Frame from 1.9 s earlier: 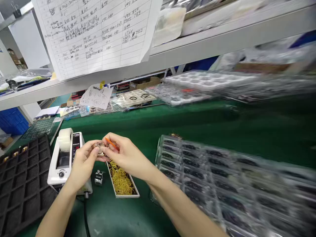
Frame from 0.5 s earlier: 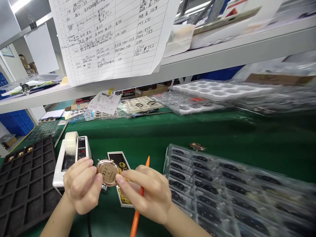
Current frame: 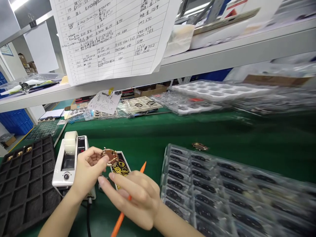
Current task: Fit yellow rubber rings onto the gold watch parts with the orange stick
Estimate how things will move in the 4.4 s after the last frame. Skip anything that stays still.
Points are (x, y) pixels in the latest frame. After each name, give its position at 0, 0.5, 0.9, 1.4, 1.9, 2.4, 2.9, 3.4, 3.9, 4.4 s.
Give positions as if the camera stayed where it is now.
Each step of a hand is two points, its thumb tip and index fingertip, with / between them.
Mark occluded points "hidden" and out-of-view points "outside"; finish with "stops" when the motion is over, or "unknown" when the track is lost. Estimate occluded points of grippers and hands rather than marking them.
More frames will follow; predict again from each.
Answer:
orange stick: (129, 199) (128, 174) (130, 174) (133, 174) (130, 177) (131, 156) (139, 162) (177, 158) (146, 144) (136, 147)
gold watch case: (109, 157) (106, 158) (106, 158) (108, 155) (100, 160) (97, 149) (106, 160) (140, 139) (119, 147) (112, 155)
left hand: (108, 156)/(106, 160) (109, 159)/(110, 147) (107, 161)/(109, 148) (108, 156)/(107, 154) (110, 161)/(104, 162) (99, 147)/(104, 150) (103, 167)/(111, 154) (66, 197)/(72, 201) (84, 173)/(85, 184) (108, 154)/(103, 165)
right hand: (105, 178)/(100, 182) (113, 155)/(107, 154) (114, 158)/(107, 158) (115, 154)/(114, 154) (110, 160)/(116, 171) (107, 148)/(113, 164) (113, 159)/(118, 168) (144, 140)/(148, 144) (125, 147)/(126, 152) (118, 152)/(120, 159)

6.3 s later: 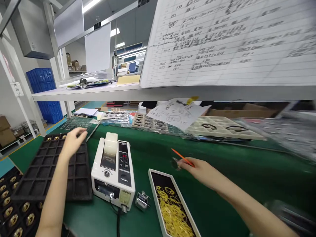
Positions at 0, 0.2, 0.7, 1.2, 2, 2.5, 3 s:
orange stick: (185, 159) (192, 165) (188, 159) (302, 213) (239, 195) (263, 196) (272, 221)
gold watch case: (176, 163) (179, 162) (186, 162) stops
gold watch case: (64, 138) (65, 136) (64, 136) (134, 145) (166, 155) (175, 163) (169, 163)
left hand: (85, 132)/(87, 131) (69, 132)/(67, 131) (67, 131)/(65, 130) (133, 141)/(131, 136) (163, 152)/(164, 143) (180, 164)/(168, 147) (178, 163)/(169, 153)
right hand: (177, 156)/(185, 169) (175, 156)/(182, 164) (174, 155)/(172, 162) (269, 181)/(200, 183) (204, 184)/(195, 180) (212, 173)/(202, 168) (217, 186)/(197, 176)

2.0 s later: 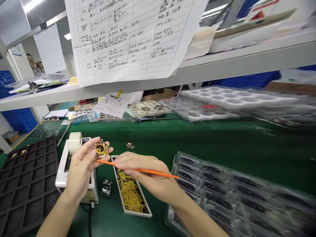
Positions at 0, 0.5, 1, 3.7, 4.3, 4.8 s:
orange stick: (138, 170) (152, 164) (154, 183) hidden outside (252, 225)
gold watch case: (101, 149) (110, 153) (107, 155) (103, 149) (103, 151) (107, 154)
left hand: (98, 148)/(100, 139) (111, 154)/(106, 140) (111, 154)/(108, 145) (104, 152)/(104, 140) (102, 158)/(105, 142) (105, 160)/(110, 145)
right hand: (123, 167)/(115, 168) (129, 155)/(123, 153) (131, 166)/(117, 163) outside unknown

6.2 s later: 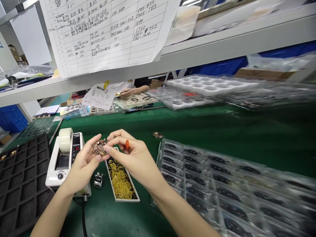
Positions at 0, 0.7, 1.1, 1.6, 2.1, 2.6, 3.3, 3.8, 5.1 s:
orange stick: (127, 145) (121, 148) (114, 150) (109, 151) (118, 163) (119, 171) (128, 173) (120, 170) (163, 147)
gold watch case: (101, 148) (100, 146) (99, 147) (96, 148) (96, 153) (97, 154) (97, 154) (93, 156) (131, 132)
round metal watch back: (101, 149) (100, 148) (99, 147) (97, 150) (95, 153) (96, 154) (96, 154) hidden (129, 132)
left hand: (103, 153)/(102, 135) (102, 152)/(104, 138) (100, 149)/(101, 140) (99, 151)/(102, 153) (101, 149)/(98, 146) (99, 154)/(101, 147) (99, 151)/(95, 151) (101, 156)/(94, 158) (62, 196)/(72, 203)
right hand: (105, 146)/(106, 153) (105, 146)/(104, 152) (104, 146)/(105, 150) (104, 146)/(104, 153) (104, 148)/(98, 150) (104, 152)/(96, 155) (107, 148)/(105, 151) (100, 156)/(106, 165) (132, 134)/(137, 141)

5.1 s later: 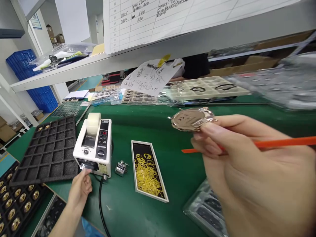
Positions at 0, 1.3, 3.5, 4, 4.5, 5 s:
orange stick: (257, 145) (171, 136) (165, 108) (169, 112) (175, 118) (166, 159)
gold watch case: (193, 119) (140, 145) (163, 132) stops
gold watch case: (47, 127) (47, 127) (47, 127) (47, 127) (58, 128) (81, 130)
round metal watch back: (192, 119) (141, 143) hidden hidden hidden hidden
left hand: (87, 166)/(94, 174) (135, 139)/(127, 150) unknown
right hand: (196, 122)/(203, 131) (151, 141)/(151, 148) (152, 111)/(153, 115) unknown

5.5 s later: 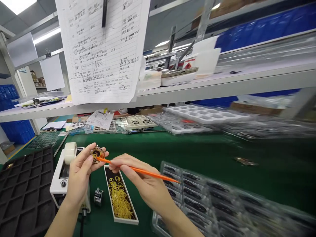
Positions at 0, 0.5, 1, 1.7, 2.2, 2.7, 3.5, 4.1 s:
orange stick: (137, 170) (129, 179) (141, 165) (156, 174) (151, 171) (117, 174) (132, 157) (123, 160)
gold watch case: (97, 155) (97, 153) (108, 160) (103, 162) (105, 167) (105, 164) (103, 157) (100, 158)
left hand: (94, 155)/(96, 144) (95, 152)/(96, 144) (107, 160)/(105, 148) (108, 159)/(107, 152) (112, 165)/(109, 161) (111, 164)/(110, 157) (105, 163)/(105, 151) (103, 163)/(102, 150)
right hand: (120, 165)/(108, 167) (118, 174)/(104, 176) (124, 156)/(116, 158) (130, 160)/(120, 158) (130, 158)/(120, 158) (113, 163)/(109, 164) (116, 159)/(118, 163) (117, 162)/(116, 167)

